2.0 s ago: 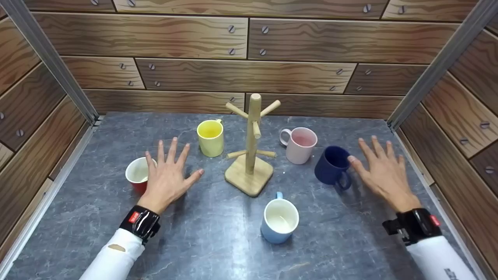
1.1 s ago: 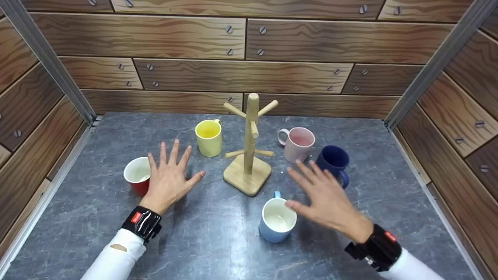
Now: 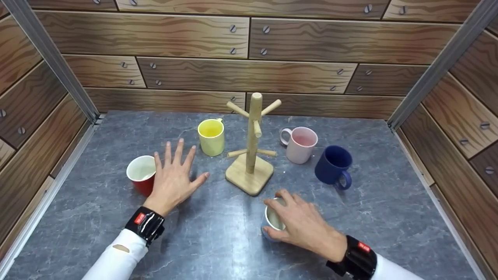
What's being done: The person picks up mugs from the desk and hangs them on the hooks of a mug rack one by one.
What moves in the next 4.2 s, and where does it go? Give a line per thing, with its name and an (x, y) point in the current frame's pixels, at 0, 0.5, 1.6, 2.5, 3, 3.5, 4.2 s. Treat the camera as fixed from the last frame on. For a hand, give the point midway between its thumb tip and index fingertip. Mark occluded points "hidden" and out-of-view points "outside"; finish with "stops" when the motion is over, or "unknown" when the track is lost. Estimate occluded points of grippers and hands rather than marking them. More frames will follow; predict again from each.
light blue mug: (274, 219) (272, 210) (260, 197) (260, 171) (260, 158) (258, 155) (258, 151)
left hand: (211, 164) (231, 176) (257, 188) (257, 168) (257, 157) (256, 155) (239, 151)
right hand: (271, 216) (275, 207) (271, 202) (281, 179) (281, 166) (280, 161) (285, 157)

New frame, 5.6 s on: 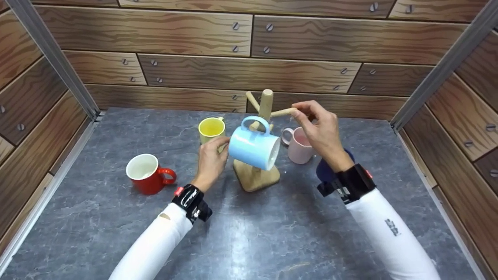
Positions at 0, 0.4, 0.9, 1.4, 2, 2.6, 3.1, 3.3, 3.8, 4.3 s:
dark blue mug: (327, 170) (327, 170) (327, 170) (327, 170) (327, 170) (328, 161) (312, 171) (301, 178) (284, 186) (277, 191)
left hand: (241, 146) (243, 147) (245, 145) (236, 158) (234, 166) (234, 167) (252, 177) (263, 181) (280, 185) (283, 192)
right hand: (299, 114) (305, 124) (314, 126) (334, 149) (343, 159) (336, 162) (318, 172) (307, 177) (288, 187) (279, 190)

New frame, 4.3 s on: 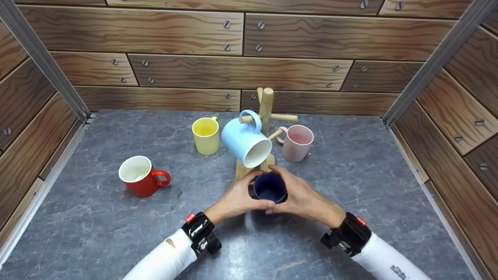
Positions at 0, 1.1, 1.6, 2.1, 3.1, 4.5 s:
dark blue mug: (269, 191) (254, 194) (255, 189) (256, 184) (252, 179) (258, 176)
left hand: (278, 190) (253, 185) (253, 179) (253, 175) (249, 171) (229, 162)
right hand: (274, 189) (286, 186) (286, 176) (285, 169) (279, 163) (292, 154)

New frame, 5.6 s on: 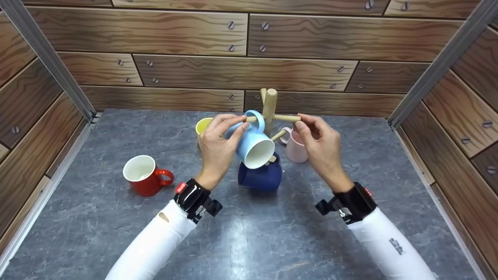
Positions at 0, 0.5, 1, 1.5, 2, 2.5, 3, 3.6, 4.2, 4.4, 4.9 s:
light blue mug: (254, 145) (254, 144) (249, 136) (248, 133) (244, 132) stops
dark blue mug: (260, 177) (260, 176) (252, 173) (245, 167) stops
pink mug: (296, 148) (296, 148) (296, 148) (296, 148) (296, 148) (296, 148) (296, 148) (296, 148) (288, 143) (287, 143) (292, 144)
wooden mug rack: (268, 134) (269, 135) (270, 145) (268, 149) stops
left hand: (254, 125) (254, 121) (254, 113) (256, 109) (249, 108) (225, 128) (221, 149) (223, 160) (222, 165) stops
right hand: (303, 124) (303, 132) (294, 142) (278, 150) (292, 144) (311, 135) (304, 133) (298, 131) (295, 133) (296, 134) (299, 137)

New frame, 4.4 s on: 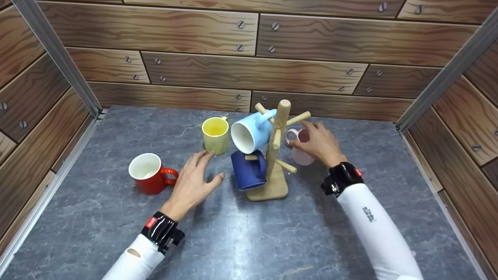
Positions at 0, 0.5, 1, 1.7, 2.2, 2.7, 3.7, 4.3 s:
pink mug: (303, 148) (306, 148) (312, 148) (328, 157) (336, 168) (330, 170) (306, 178) (294, 180)
left hand: (227, 166) (228, 167) (228, 166) (229, 166) (232, 167) (243, 169) (280, 182) (284, 188)
right hand: (302, 136) (305, 139) (313, 139) (329, 148) (339, 157) (338, 158) (319, 169) (308, 171)

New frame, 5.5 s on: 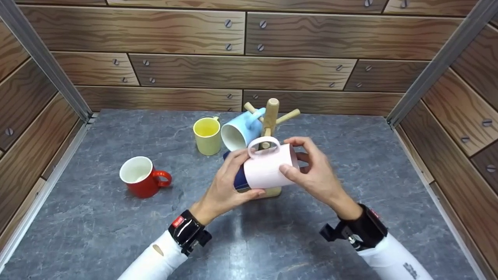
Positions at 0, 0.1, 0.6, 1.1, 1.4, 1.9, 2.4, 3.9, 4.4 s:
light blue mug: (241, 131) (241, 131) (241, 131) (241, 131) (241, 131) (241, 131) (241, 131) (263, 117) (274, 120)
dark blue mug: (240, 178) (240, 178) (240, 178) (240, 178) (240, 178) (240, 178) (240, 178) (235, 167) hidden
pink mug: (270, 166) (269, 166) (267, 163) (267, 160) (268, 161) (270, 162) (270, 162) (254, 155) (251, 150)
wooden mug rack: (267, 142) (267, 142) (267, 142) (267, 142) (267, 142) (267, 142) (269, 127) (267, 137) (265, 138)
left hand: (267, 175) (266, 175) (263, 174) (261, 170) (261, 168) (268, 152) (279, 150) (255, 134) (253, 126)
right hand: (290, 158) (289, 156) (287, 153) (286, 151) (294, 147) (307, 123) (300, 113) (301, 130) (298, 136)

